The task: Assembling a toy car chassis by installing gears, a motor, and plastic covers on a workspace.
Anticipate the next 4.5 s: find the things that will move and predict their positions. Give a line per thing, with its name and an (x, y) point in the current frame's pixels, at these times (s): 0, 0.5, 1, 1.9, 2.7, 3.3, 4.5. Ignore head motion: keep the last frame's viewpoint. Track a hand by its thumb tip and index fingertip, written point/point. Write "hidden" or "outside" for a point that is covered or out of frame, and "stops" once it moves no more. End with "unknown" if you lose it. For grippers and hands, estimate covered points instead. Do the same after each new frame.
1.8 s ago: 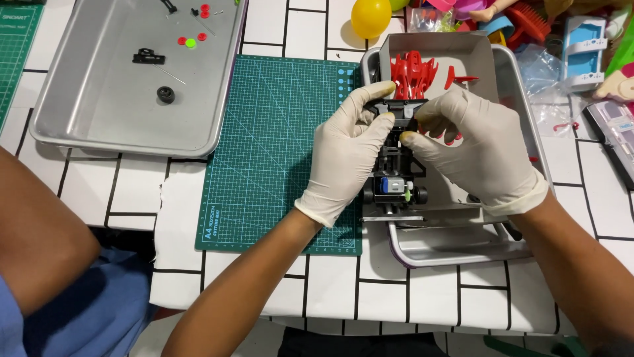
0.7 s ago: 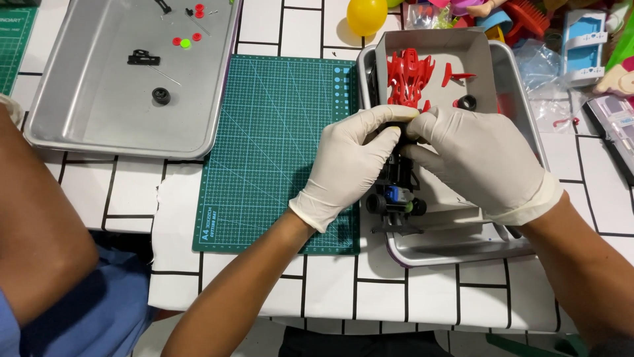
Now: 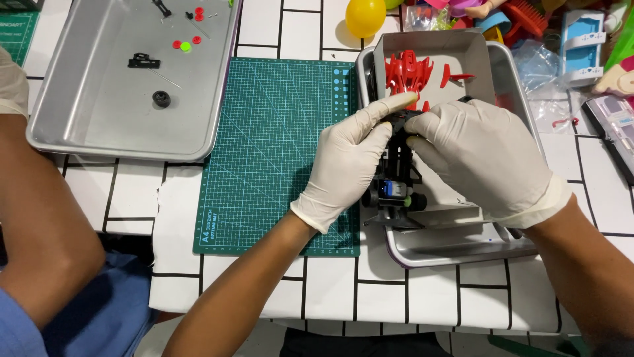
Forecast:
black toy car chassis: (395, 167) (386, 152) (380, 146) (372, 141) (376, 133) (377, 137) (389, 139)
left hand: (389, 125)/(410, 96) (370, 117)/(350, 46) (365, 111)/(343, 67) (355, 105)/(344, 69) (368, 104)/(364, 96) (368, 106)/(369, 98) (375, 115)/(379, 105)
right hand: (416, 128)/(420, 127) (453, 115)/(450, 108) (461, 161)/(467, 148) (461, 151)/(450, 147) (474, 105)/(489, 119) (437, 116)/(425, 103) (431, 114)/(426, 111)

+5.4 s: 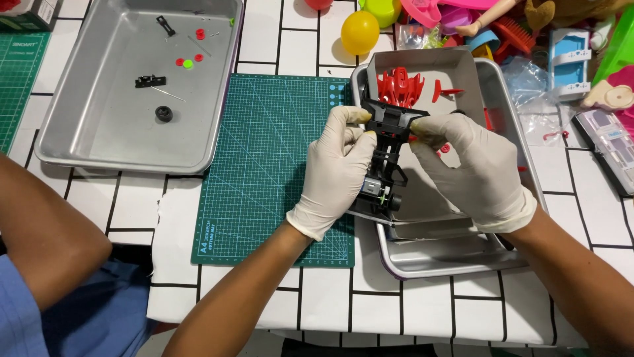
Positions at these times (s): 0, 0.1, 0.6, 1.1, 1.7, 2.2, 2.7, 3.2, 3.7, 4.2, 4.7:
black toy car chassis: (383, 157) (383, 156) (386, 159) (388, 157) (385, 158) (385, 161) (376, 153) (377, 154) (374, 151) (374, 148) (380, 151)
small black wheel: (456, 188) (456, 188) (456, 188) (456, 188) (456, 188) (456, 188) (456, 188) (456, 188) (445, 168) (433, 145) (417, 117)
left hand: (371, 135)/(368, 122) (370, 134)/(365, 121) (374, 138)/(371, 125) (373, 138)/(372, 124) (370, 136)/(367, 122) (369, 139)/(367, 124) (362, 132)/(355, 114) stops
right hand: (419, 137)/(419, 124) (419, 137)/(419, 122) (423, 137)/(420, 138) (423, 137)/(421, 136) (416, 136)/(417, 129) (415, 134)/(418, 133) (459, 115)/(458, 100) (458, 127)/(472, 114) (449, 189)/(466, 170) (448, 143)/(435, 131) (431, 134)/(431, 105)

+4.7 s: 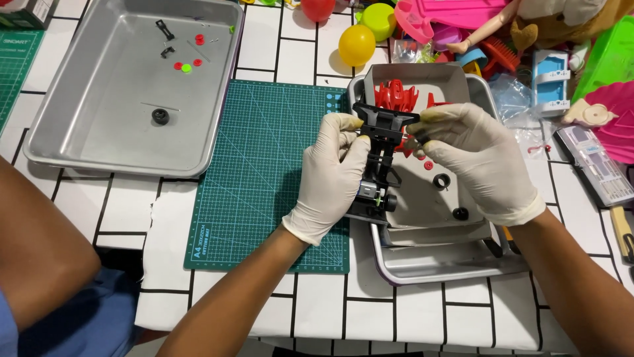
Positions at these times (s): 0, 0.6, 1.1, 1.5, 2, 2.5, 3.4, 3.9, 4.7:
black toy car chassis: (378, 161) (382, 166) (382, 166) (382, 166) (385, 169) (380, 162) (379, 165) (384, 182) (376, 170)
small black wheel: (415, 129) (416, 139) (415, 141) (414, 142) (416, 144) (408, 139) (407, 140) (413, 165) hidden
small black wheel: (461, 213) (461, 213) (461, 213) (461, 213) (461, 213) (461, 213) (420, 168) (389, 135) (360, 125)
left hand: (363, 139)/(359, 126) (368, 142)/(364, 132) (368, 143)/(363, 132) (368, 143)/(363, 133) (370, 146)/(367, 136) (364, 142)/(359, 130) (363, 140)/(357, 127) (376, 154)/(385, 140) (356, 132)/(357, 129)
right hand: (428, 146)/(428, 118) (422, 152)/(429, 133) (420, 155)/(428, 140) (414, 151)/(419, 133) (415, 152)/(420, 135) (433, 169)/(435, 156) (460, 200)/(465, 193) (396, 140)/(393, 125) (400, 148)/(402, 106)

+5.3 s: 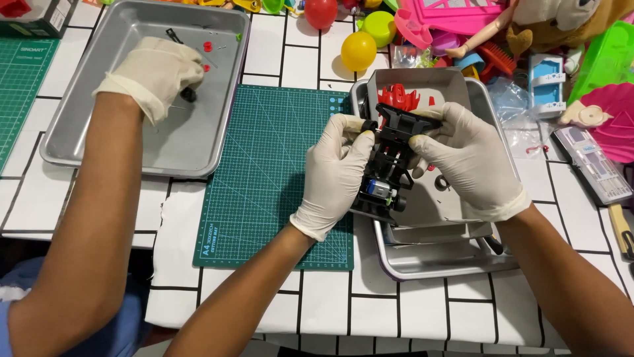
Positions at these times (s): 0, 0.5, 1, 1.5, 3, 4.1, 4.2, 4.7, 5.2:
left hand: (369, 135)/(366, 131) (373, 136)/(371, 132) (368, 134)/(368, 132) (370, 134)/(368, 124) (362, 134)/(361, 122) (365, 135)/(365, 126) (365, 135)/(365, 127) (363, 134)/(362, 124) (387, 155)/(376, 124)

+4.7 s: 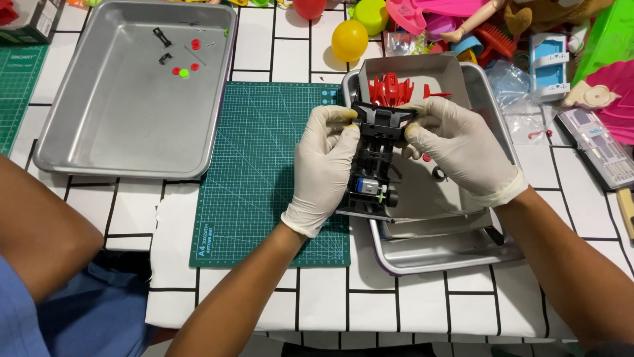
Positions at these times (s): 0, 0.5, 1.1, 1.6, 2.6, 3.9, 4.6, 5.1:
black toy car chassis: (374, 158) (380, 152) (381, 143) (376, 146) (377, 140) (362, 126) (363, 124) (369, 134)
small black wheel: hidden (411, 125) (408, 121) (403, 117) (407, 112) (390, 88) (392, 93) hidden
small black wheel: (354, 123) (360, 117) (356, 113) (350, 113) (350, 112) (336, 114) (326, 97) (341, 99)
black rubber tire: (439, 174) (439, 174) (439, 174) (443, 173) (414, 111) (392, 88) (393, 95) hidden
left hand: (354, 127)/(353, 116) (380, 147)/(368, 115) (384, 141)/(379, 125) (374, 141)/(361, 112) (377, 141)/(348, 94) (360, 136)/(321, 99) (358, 123)/(327, 76) (364, 137)/(335, 80)
right hand: (407, 130)/(398, 107) (407, 125)/(405, 102) (397, 135)/(406, 86) (438, 174)/(444, 150) (411, 125)/(419, 101) (387, 101)/(403, 83) (404, 95)/(401, 72) (394, 120)/(400, 98)

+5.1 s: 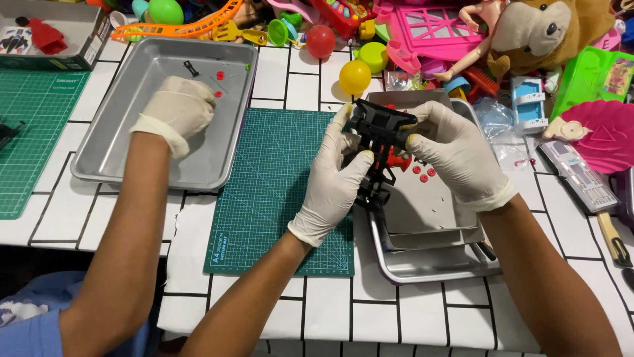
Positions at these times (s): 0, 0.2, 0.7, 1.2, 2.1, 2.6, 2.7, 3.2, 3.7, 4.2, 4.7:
black toy car chassis: (376, 152) (377, 149) (366, 135) (369, 137) (375, 149) (385, 166) (381, 167) (375, 146) (370, 138) (371, 117) (390, 134)
small black wheel: hidden hidden hidden hidden hidden (403, 139) (397, 138) hidden hidden hidden (396, 172)
small black wheel: (353, 121) hidden hidden hidden (354, 125) hidden hidden hidden hidden hidden (351, 152)
black rubber tire: hidden hidden hidden hidden hidden (404, 139) (397, 137) hidden hidden hidden (396, 172)
black rubber tire: hidden hidden hidden hidden hidden hidden hidden (444, 137) (410, 176) (431, 126) (459, 103)
left hand: (372, 153)/(348, 105) (375, 152)/(351, 112) (389, 157)/(372, 140) (387, 158)/(376, 144) (382, 157)/(346, 107) (374, 151)/(363, 122) (368, 148)/(357, 118) (345, 146)/(326, 93) (341, 147)/(324, 100) (349, 143)/(333, 105) (375, 158)/(375, 127)
right hand: (398, 140)/(403, 122) (396, 141)/(402, 123) (385, 153)/(392, 133) (388, 152)/(391, 136) (403, 131)/(408, 120) (409, 132)/(408, 129) (417, 128)/(409, 120) (454, 142)/(438, 136) (416, 181)/(402, 168) (434, 129)/(429, 111) (457, 102)/(464, 84)

